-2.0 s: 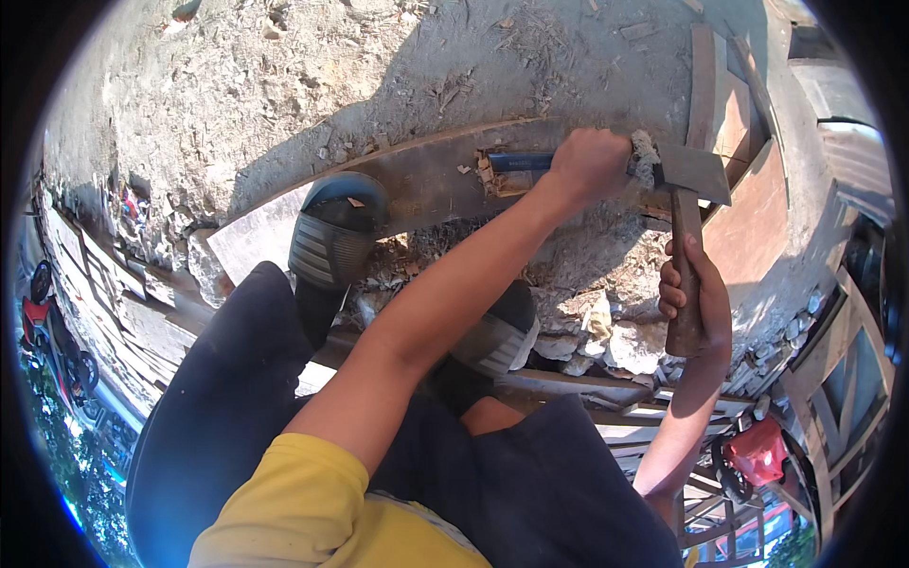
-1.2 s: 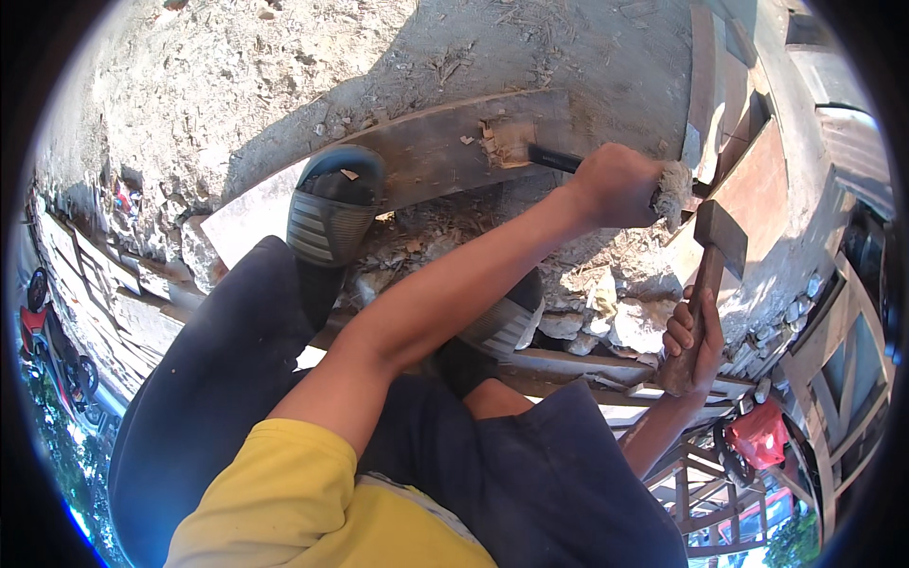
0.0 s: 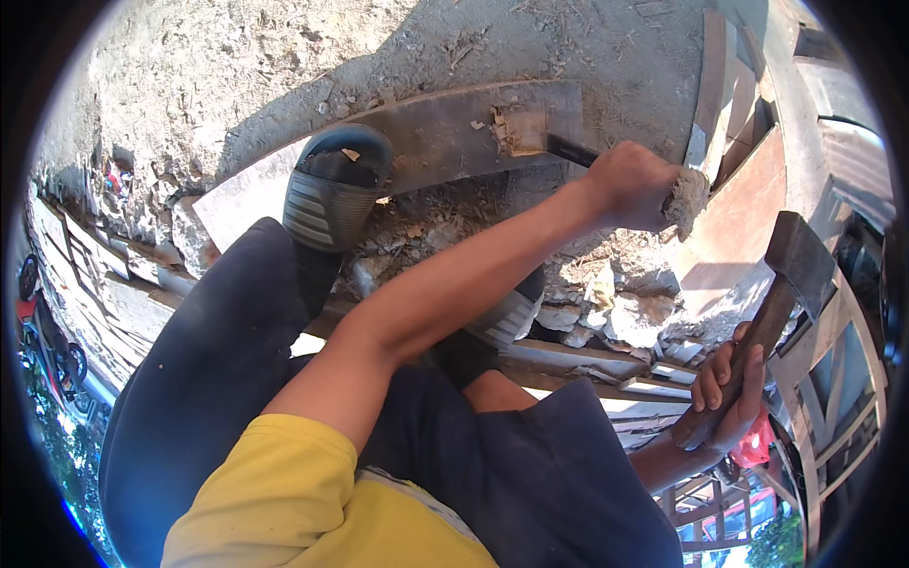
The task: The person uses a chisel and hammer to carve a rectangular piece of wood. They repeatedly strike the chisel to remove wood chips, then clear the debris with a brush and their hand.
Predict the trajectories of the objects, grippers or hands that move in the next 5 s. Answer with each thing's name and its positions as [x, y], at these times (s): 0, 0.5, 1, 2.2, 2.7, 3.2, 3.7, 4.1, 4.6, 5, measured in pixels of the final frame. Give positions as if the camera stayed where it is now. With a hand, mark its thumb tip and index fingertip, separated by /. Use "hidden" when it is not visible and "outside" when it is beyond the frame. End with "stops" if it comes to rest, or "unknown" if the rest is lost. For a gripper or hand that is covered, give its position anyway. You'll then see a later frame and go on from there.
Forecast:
dark steel chisel with frayed handle end: [625, 172] [629, 164] [624, 165] [623, 154] [620, 157] [621, 153] [619, 152] [615, 149] stops
wooden-handled hatchet hammer: [771, 315] [758, 319] [698, 285] [733, 254] [718, 249] [716, 244] [712, 238] [765, 249] [764, 231] [763, 240]
left hand: [664, 212]/[666, 188] [671, 201]/[672, 176] [666, 204]/[672, 178] [671, 188]/[665, 163] [663, 185]/[659, 167] [669, 179]/[660, 159] [663, 175]/[657, 160] [661, 171]/[654, 158] [657, 164]/[650, 156] [667, 175]/[648, 152]
right hand: [763, 344]/[742, 332] [751, 351]/[730, 336] [671, 304]/[668, 310] [727, 261]/[711, 267] [723, 252]/[701, 260] [714, 244]/[695, 257] [709, 241]/[693, 254] [769, 238]/[749, 243] [762, 219]/[743, 223] [767, 239]/[748, 244]

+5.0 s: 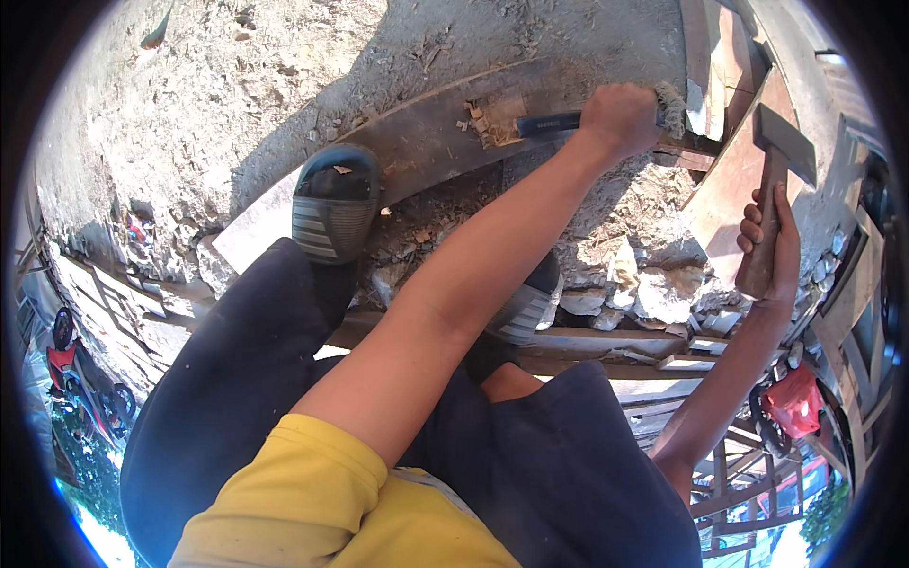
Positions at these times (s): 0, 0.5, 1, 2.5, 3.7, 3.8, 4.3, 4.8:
dark steel chisel with frayed handle end: [596, 119] [595, 119] [590, 122] [581, 122] [577, 130] [578, 131] [568, 126] [571, 130]
wooden-handled hatchet hammer: [773, 187] [777, 189] [776, 190] [727, 181] [799, 188] [811, 194] [750, 179] [701, 180]
left hand: [662, 135]/[637, 115] [646, 127]/[634, 115] [644, 127]/[630, 110] [623, 125]/[618, 117] [615, 128]/[609, 119] [621, 132]/[617, 123] [608, 124]/[603, 116] [613, 127]/[607, 121]
right hand: [777, 185]/[758, 194] [783, 184]/[763, 195] [782, 185]/[765, 197] [733, 174]/[719, 200] [775, 181]/[752, 193] [822, 190]/[801, 195] [761, 180]/[740, 198] [713, 175]/[695, 202]

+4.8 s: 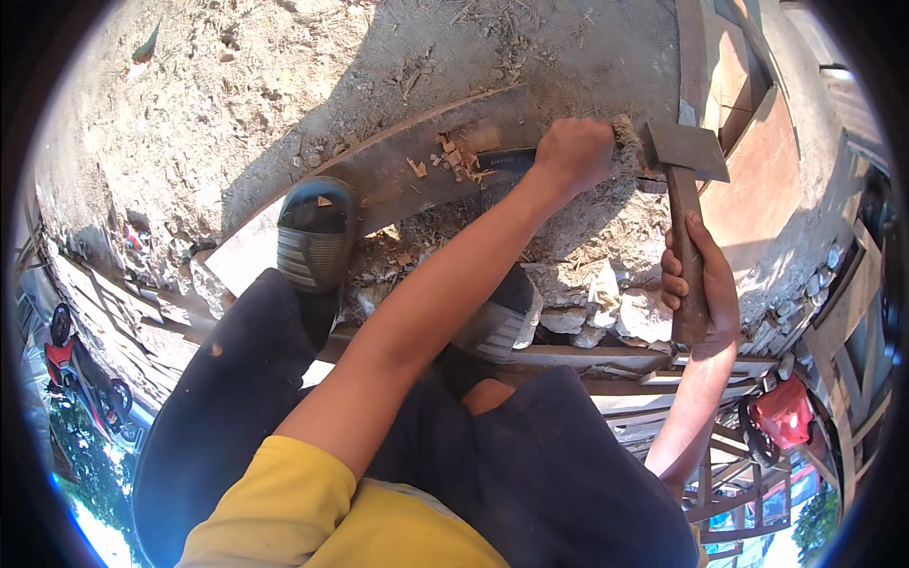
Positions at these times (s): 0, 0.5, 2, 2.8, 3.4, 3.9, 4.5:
dark steel chisel with frayed handle end: [557, 155] [557, 152] [355, 91] [597, 164] [580, 153] [584, 150] [591, 144]
wooden-handled hatchet hammer: [686, 217] [670, 214] [592, 275] [591, 274] [593, 273] [593, 273] [785, 376]
left hand: [601, 153]/[595, 145] [593, 151]/[589, 144] [358, 12]/[336, 57] [648, 207]/[649, 179] [638, 195]/[639, 154] [646, 195]/[642, 153] [649, 183]/[637, 147]
right hand: [699, 213]/[678, 239] [671, 211]/[653, 237] [598, 267]/[578, 276] [595, 271]/[577, 278] [596, 270]/[581, 276] [596, 269]/[582, 275] [792, 380]/[768, 352]

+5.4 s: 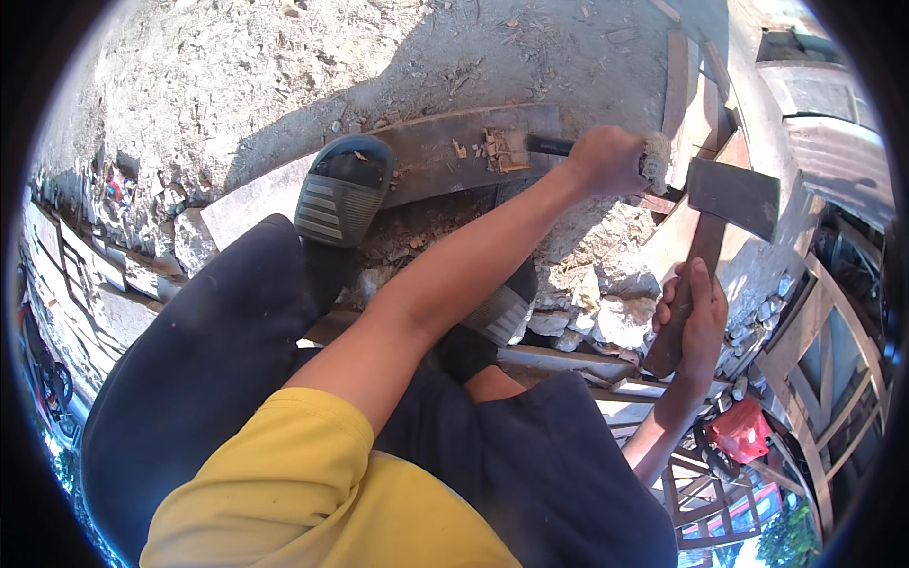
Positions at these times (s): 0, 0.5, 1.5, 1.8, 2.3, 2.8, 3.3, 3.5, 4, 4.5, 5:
dark steel chisel with frayed handle end: [596, 153] [602, 148] [598, 155] [604, 154] [598, 153] [594, 153] [589, 152] [588, 154] [588, 155] [586, 169] [588, 159]
wooden-handled hatchet hammer: [703, 253] [693, 238] [694, 235] [773, 244] [771, 236] [761, 232] [761, 238] [713, 215] [742, 222] [720, 229] [727, 211]
left hand: [646, 183]/[640, 154] [657, 182]/[637, 151] [650, 180]/[633, 159] [648, 176]/[634, 156] [645, 175]/[633, 157] [641, 174]/[632, 159] [633, 171]/[626, 157] [632, 171]/[624, 157] [621, 164]/[616, 155] [626, 185]/[622, 173] [632, 177]/[629, 161]
right hand: [707, 264]/[687, 271] [699, 239]/[678, 253] [696, 232]/[678, 249] [770, 226]/[753, 230] [767, 222]/[752, 229] [760, 218]/[744, 227] [765, 228]/[751, 238] [725, 209]/[709, 222] [735, 202]/[720, 214] [728, 231]/[711, 239] [730, 215]/[710, 225]

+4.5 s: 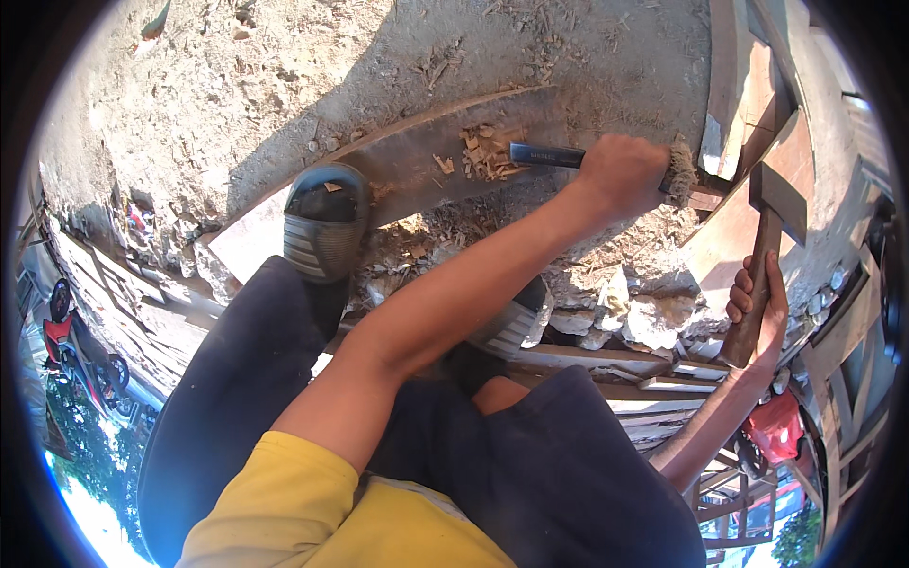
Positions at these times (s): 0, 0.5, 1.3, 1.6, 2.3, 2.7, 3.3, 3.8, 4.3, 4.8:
dark steel chisel with frayed handle end: [601, 162] [602, 150] [591, 150] [595, 149] [581, 149] [574, 149] [574, 168] [613, 145] [617, 137] [620, 130]
wooden-handled hatchet hammer: [764, 251] [774, 241] [743, 253] [695, 237] [704, 235] [682, 217] [681, 242] [656, 250] [762, 256] [776, 250]
left hand: [652, 183]/[646, 167] [658, 174]/[655, 153] [639, 166]/[636, 154] [643, 168]/[637, 152] [628, 161]/[622, 147] [621, 162]/[616, 149] [631, 201]/[628, 168] [665, 191]/[659, 151] [677, 178]/[671, 155] [673, 155]/[671, 138]
right hand: [773, 256]/[751, 262] [776, 247]/[750, 254] [753, 259]/[730, 267] [713, 233]/[695, 249] [713, 238]/[696, 250] [706, 215]/[685, 232] [687, 234]/[670, 243] [662, 221]/[646, 238] [773, 266]/[748, 265] [788, 259]/[761, 262]

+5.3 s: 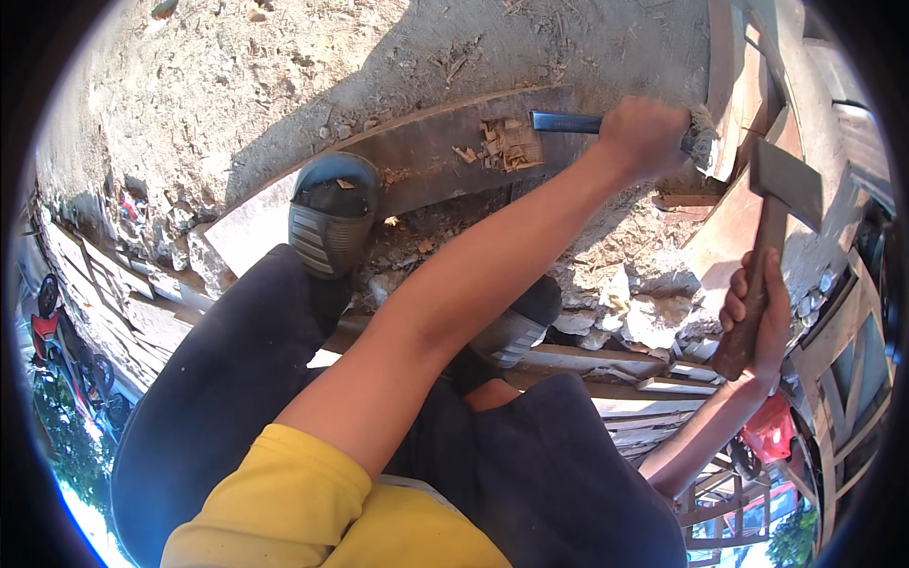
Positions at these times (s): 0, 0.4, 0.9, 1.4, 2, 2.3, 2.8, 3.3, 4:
dark steel chisel with frayed handle end: [622, 128] [587, 136] [619, 135] [629, 137] [629, 133] [624, 135] [622, 126] [620, 133] [610, 126]
wooden-handled hatchet hammer: [768, 241] [695, 194] [761, 236] [845, 269] [789, 261] [792, 283] [768, 257] [739, 247] [781, 224]
left hand: [674, 154]/[667, 137] [644, 150]/[635, 137] [675, 158]/[669, 137] [687, 170]/[678, 143] [676, 162]/[670, 141] [674, 170]/[667, 141] [679, 156]/[665, 131] [678, 163]/[668, 139] [672, 153]/[665, 134]
right hand: [777, 257]/[754, 261] [704, 201]/[689, 220] [769, 244]/[749, 247] [832, 287]/[803, 272] [761, 269]/[737, 267] [792, 303]/[762, 293] [775, 258]/[756, 271] [739, 252]/[723, 266] [795, 236]/[776, 246]

